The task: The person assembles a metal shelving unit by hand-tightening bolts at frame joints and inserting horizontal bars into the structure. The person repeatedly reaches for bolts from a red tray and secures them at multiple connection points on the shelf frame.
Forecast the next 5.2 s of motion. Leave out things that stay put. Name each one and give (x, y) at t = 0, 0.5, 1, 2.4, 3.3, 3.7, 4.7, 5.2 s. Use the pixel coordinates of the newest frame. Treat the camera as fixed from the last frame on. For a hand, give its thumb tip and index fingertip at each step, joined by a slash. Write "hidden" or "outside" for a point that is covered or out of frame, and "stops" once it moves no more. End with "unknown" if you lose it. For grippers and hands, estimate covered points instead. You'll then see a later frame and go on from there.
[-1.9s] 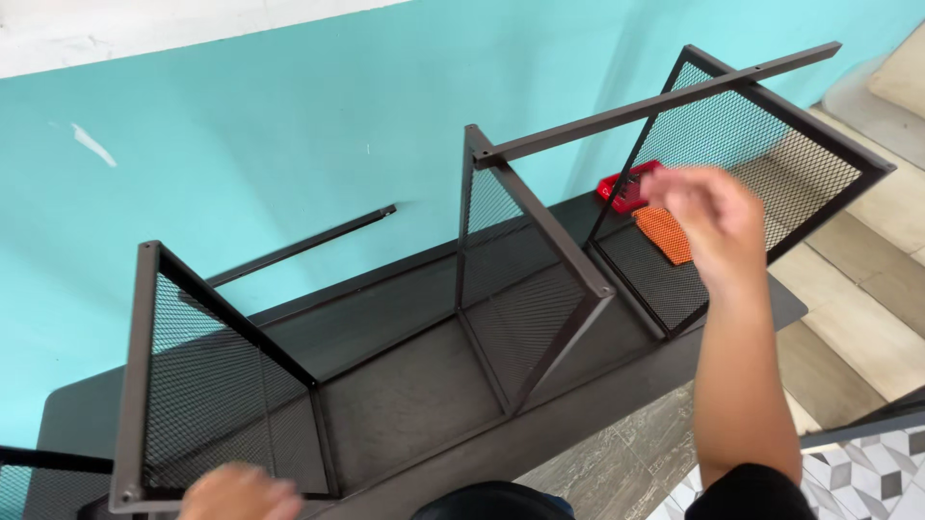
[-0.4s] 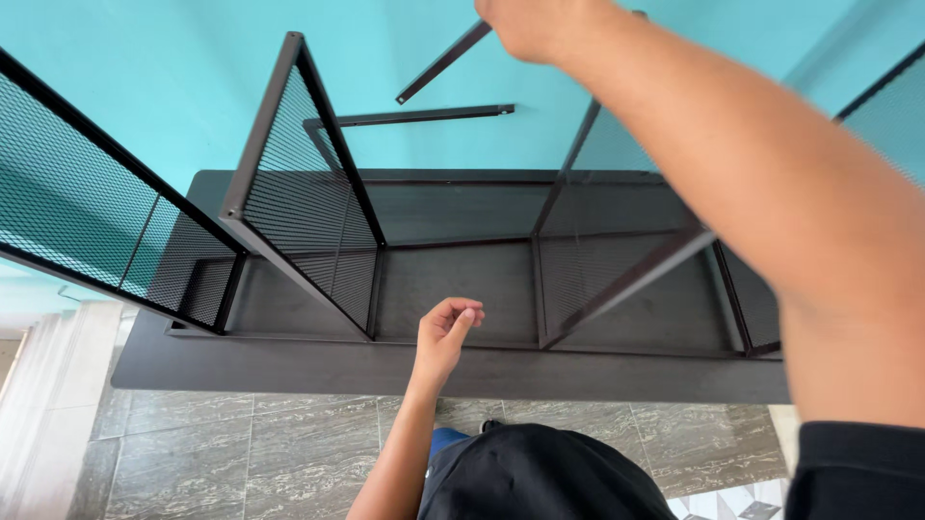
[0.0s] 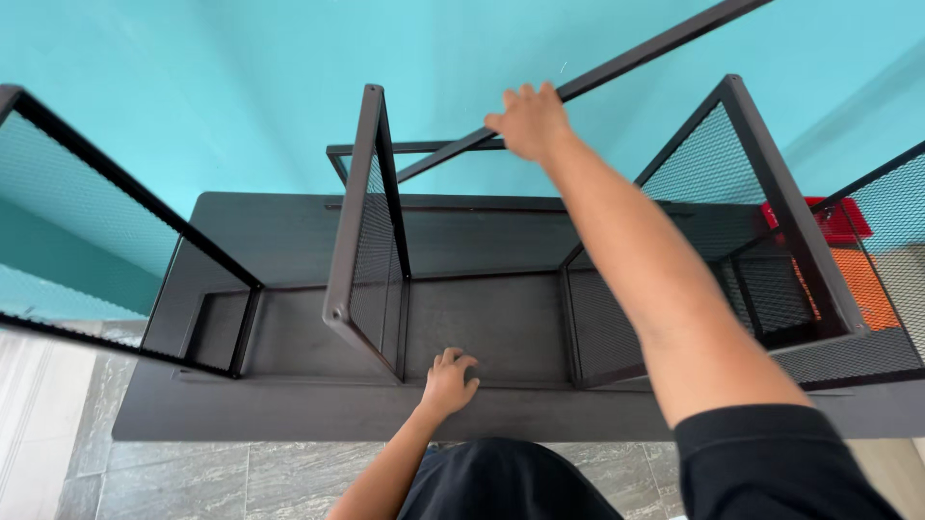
straight black metal bar: (578, 87) (522, 207) (513, 228) (512, 217) (492, 220) stops
left hand: (477, 381)/(474, 360) (466, 378)/(449, 320) (461, 380)/(448, 318) unknown
right hand: (518, 128)/(494, 126) (482, 225)/(462, 216) (497, 243)/(479, 233) (527, 220)/(523, 230) (530, 237)/(513, 236) (538, 359)/(521, 352) (586, 491)/(575, 463) outside/(678, 500)

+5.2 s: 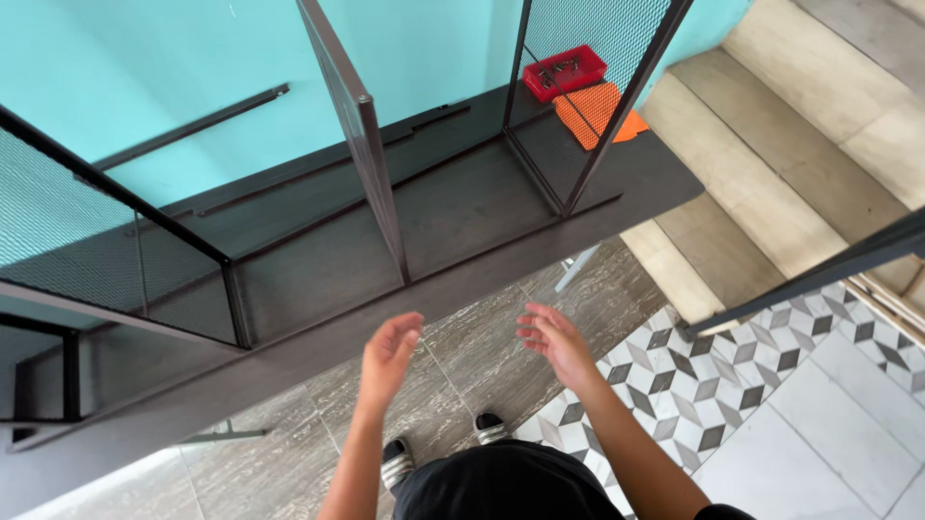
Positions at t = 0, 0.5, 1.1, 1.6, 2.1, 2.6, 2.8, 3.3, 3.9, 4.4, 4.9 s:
black metal shelving unit with mesh shelves: (282, 224) (282, 224) (316, 187) (322, 182) (316, 183) (306, 186) (298, 191) (322, 278) (307, 295) (300, 263) (282, 231)
left hand: (413, 333)/(416, 318) (340, 227)/(310, 194) (95, 129)/(33, 83) (97, 126)/(95, 122) (113, 137)/(108, 126) (102, 163)/(68, 143) (94, 203)/(58, 185) (148, 409)/(110, 412) (217, 471)/(192, 463) (261, 430)/(244, 437) (267, 386)/(251, 387)
right hand: (541, 318)/(529, 305) (521, 154)/(504, 127) (356, 23)/outside (419, 1)/(444, 1) outside (428, 11)/(452, 17) (437, 49)/(462, 47) (482, 239)/(500, 229) (482, 345)/(495, 336) (464, 349)/(483, 326) (452, 306)/(472, 290)

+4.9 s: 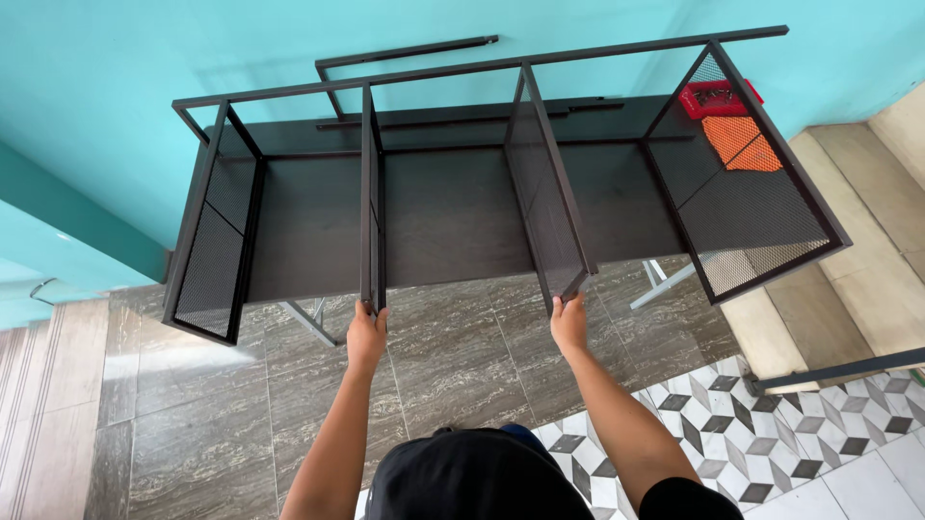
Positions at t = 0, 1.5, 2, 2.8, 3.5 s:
black metal shelving unit with mesh shelves: (451, 185) (438, 163) (460, 185) stops
left hand: (385, 308)/(371, 305) (383, 289)/(362, 278) (459, 371)/(454, 348) (514, 384)/(513, 369) (605, 364)/(601, 353)
right hand: (555, 292)/(575, 284) (539, 269)/(558, 253) (560, 346)/(573, 325) (585, 388)/(580, 375) (657, 374)/(648, 363)

